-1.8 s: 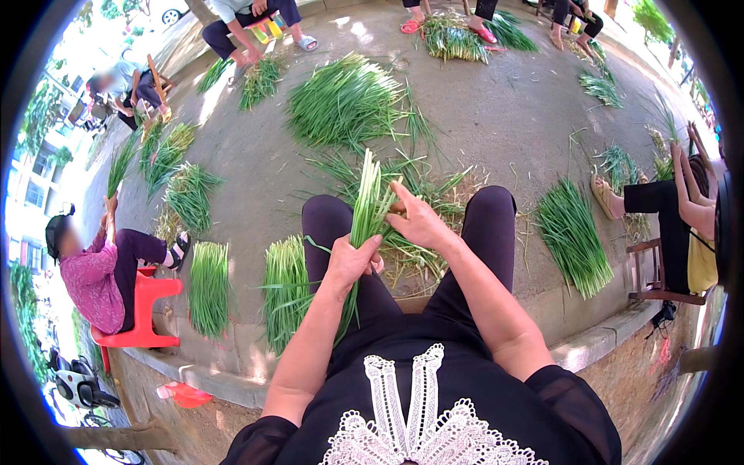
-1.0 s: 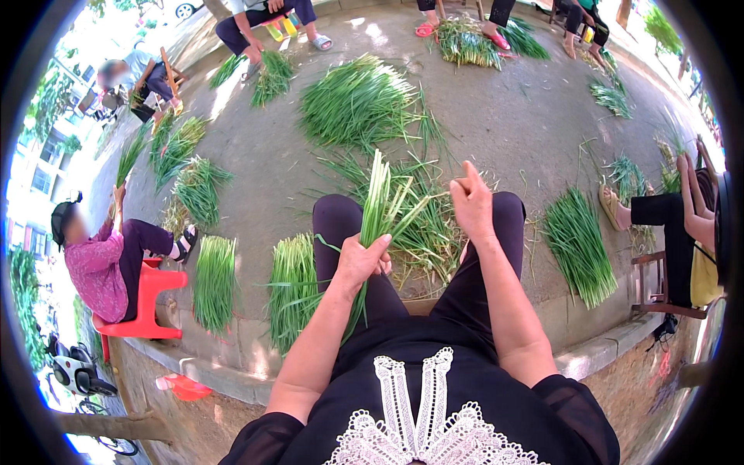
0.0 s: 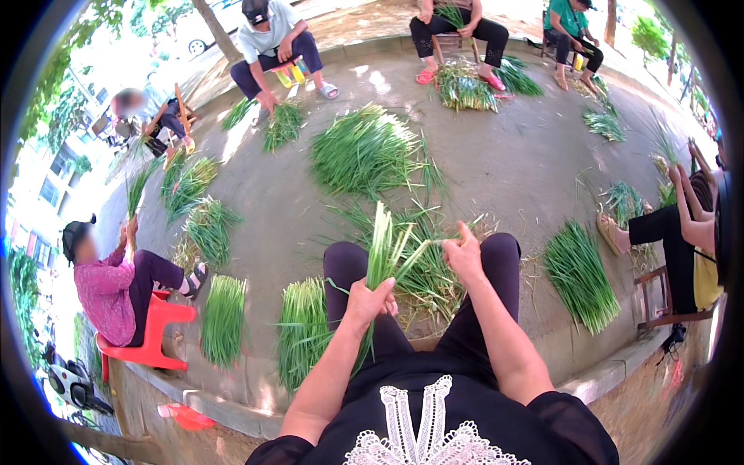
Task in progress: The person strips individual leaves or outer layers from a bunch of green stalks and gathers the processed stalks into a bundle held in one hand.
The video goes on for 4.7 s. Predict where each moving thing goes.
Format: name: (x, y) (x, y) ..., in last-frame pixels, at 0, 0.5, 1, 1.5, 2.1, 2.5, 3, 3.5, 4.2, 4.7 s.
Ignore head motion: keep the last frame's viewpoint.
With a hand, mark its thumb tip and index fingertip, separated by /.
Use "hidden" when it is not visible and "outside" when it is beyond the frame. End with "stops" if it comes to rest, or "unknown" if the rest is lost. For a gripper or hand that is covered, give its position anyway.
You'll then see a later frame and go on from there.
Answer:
bunch of green chive stalks: (379, 266) (379, 269) (379, 266) (375, 266) (378, 267) (381, 264) (424, 257) (423, 257) (422, 255) (406, 260)
left hand: (393, 279)/(393, 286) (394, 283)/(391, 286) (395, 282)/(391, 284) (391, 282)/(389, 287) (395, 283)/(392, 289) (396, 278)/(396, 285) (430, 274)/(423, 279) (432, 272)/(426, 275) (429, 274)/(423, 278) (417, 274)/(416, 280)
right hand: (446, 242)/(460, 221) (422, 244)/(423, 223) (423, 241)/(425, 227) (401, 248)/(407, 216) (400, 246)/(403, 217) (433, 232)/(442, 212) (437, 245)/(446, 219) (485, 219)/(498, 203) (434, 250)/(441, 229) (428, 252)/(434, 229)

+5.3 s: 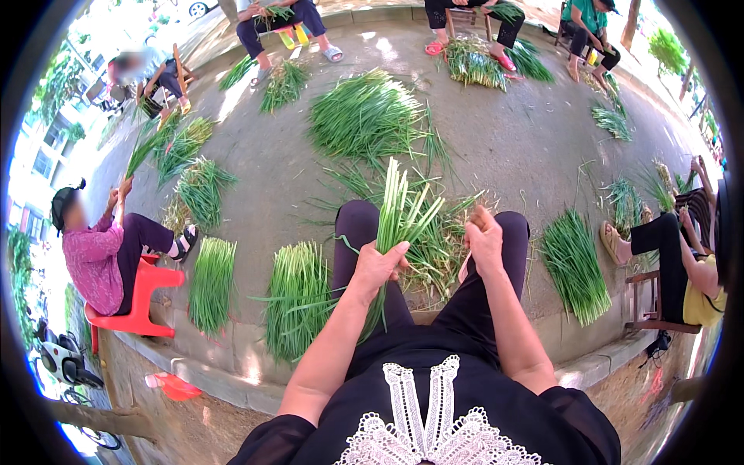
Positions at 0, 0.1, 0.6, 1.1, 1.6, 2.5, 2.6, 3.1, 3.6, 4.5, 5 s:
right hand: (467, 223)/(473, 205) (453, 232)/(457, 214) (436, 224)/(445, 205) (431, 208)/(445, 188) (437, 212)/(445, 188) (423, 215)/(441, 188) (423, 216)/(439, 189) (433, 219)/(444, 192) (461, 215)/(469, 203) (435, 224)/(439, 201) (452, 208)/(454, 200)

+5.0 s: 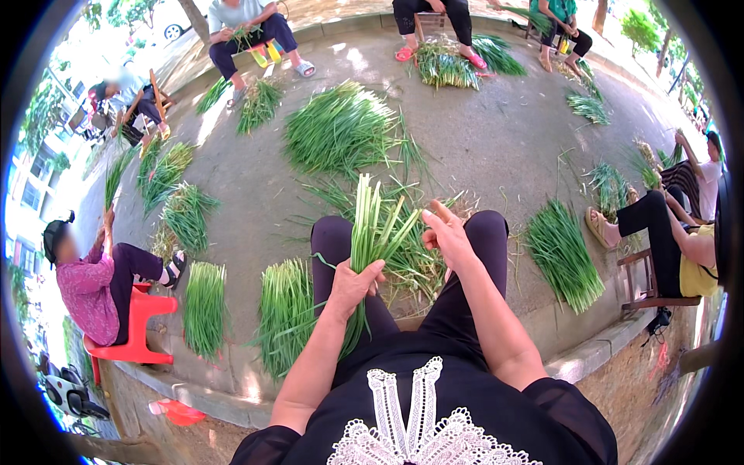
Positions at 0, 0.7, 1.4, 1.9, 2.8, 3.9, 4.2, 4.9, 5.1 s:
bunch of green chive stalks: (364, 246) (365, 244) (371, 241) (374, 241) (367, 244) (360, 242) (354, 242) (347, 249) (346, 248)
left hand: (381, 262)/(381, 264) (379, 260)/(380, 263) (384, 260)/(385, 261) (386, 259)/(387, 260) (381, 259)/(382, 261) (375, 256)/(376, 259) (371, 255)/(372, 259) (354, 254)/(357, 259) (353, 253)/(355, 258)
right hand: (426, 214)/(428, 205) (426, 210)/(429, 201) (397, 246)/(411, 211) (398, 244)/(408, 212) (401, 245)/(408, 214) (439, 208)/(457, 187) (462, 215)/(457, 201) (272, 339)/(245, 305) (272, 329)/(251, 303)

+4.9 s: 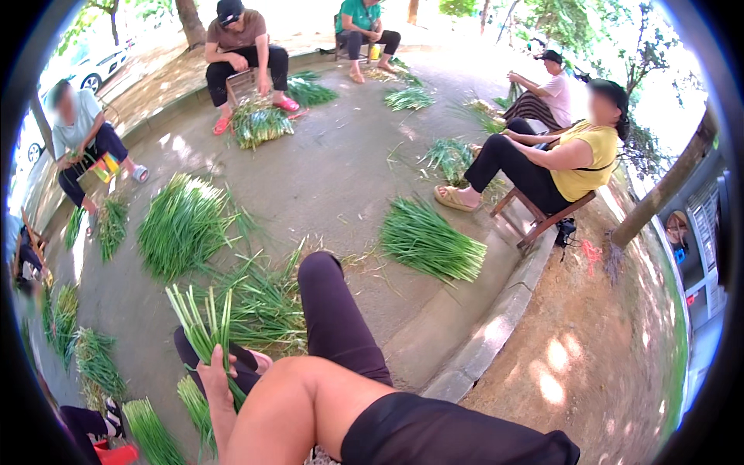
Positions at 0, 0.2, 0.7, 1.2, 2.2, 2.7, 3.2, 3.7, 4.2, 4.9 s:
bunch of green chive stalks: (209, 344) (210, 344) (208, 340) (213, 338) (227, 338) (228, 339) (220, 340) stops
left hand: (217, 346)/(223, 349) (216, 345)/(221, 349) (222, 350)/(224, 350) (230, 344)/(234, 346) (242, 349)/(244, 349) (243, 348)/(245, 353) (238, 348)/(240, 349) stops
right hand: (179, 443)/(145, 423) (175, 435)/(149, 420) (161, 389)/(152, 385) (239, 320)/(233, 295) (242, 292)/(242, 279) (249, 296)/(242, 287) (262, 264)/(262, 257) (251, 288)/(256, 271) (229, 304)/(233, 280) (241, 295)/(243, 272)

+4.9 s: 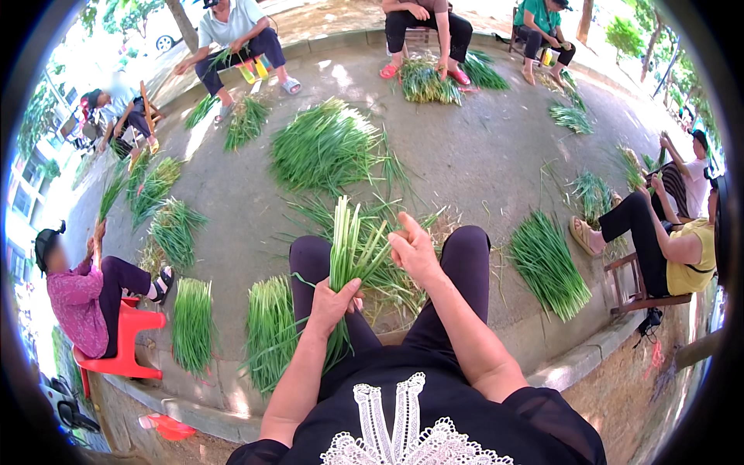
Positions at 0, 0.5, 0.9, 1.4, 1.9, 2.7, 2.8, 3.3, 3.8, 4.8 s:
right hand: (392, 234)/(400, 214) (417, 226)/(429, 210) (387, 225)/(395, 206) (384, 234)/(384, 223) (394, 222)/(397, 210) (395, 227)/(396, 208) (399, 219)/(404, 202) (369, 252)/(375, 224) (436, 211)/(449, 193) (395, 234)/(402, 220)

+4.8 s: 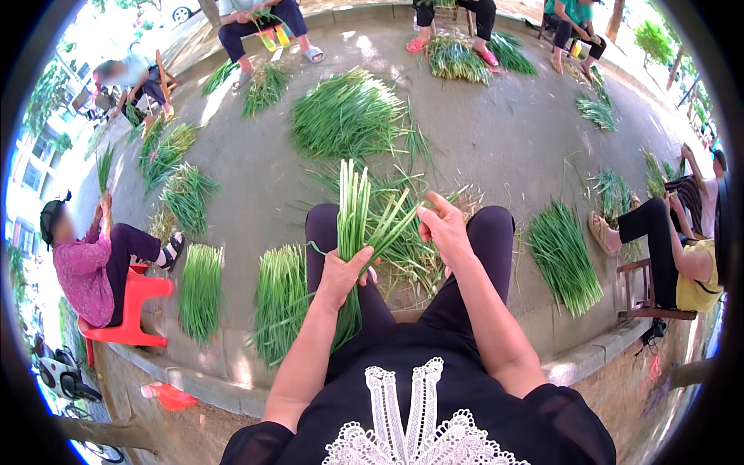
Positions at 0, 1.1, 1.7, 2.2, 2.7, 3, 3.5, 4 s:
left hand: (370, 249)/(370, 250) (359, 245)/(354, 248) (372, 257)/(369, 259) (373, 260)/(371, 261) (372, 258)/(371, 258) stops
right hand: (420, 209)/(427, 194) (409, 214)/(418, 187) (396, 225)/(412, 196) (392, 227)/(413, 198) (407, 222)/(420, 197) (415, 222)/(418, 198) (450, 205)/(454, 194) (392, 235)/(390, 227)

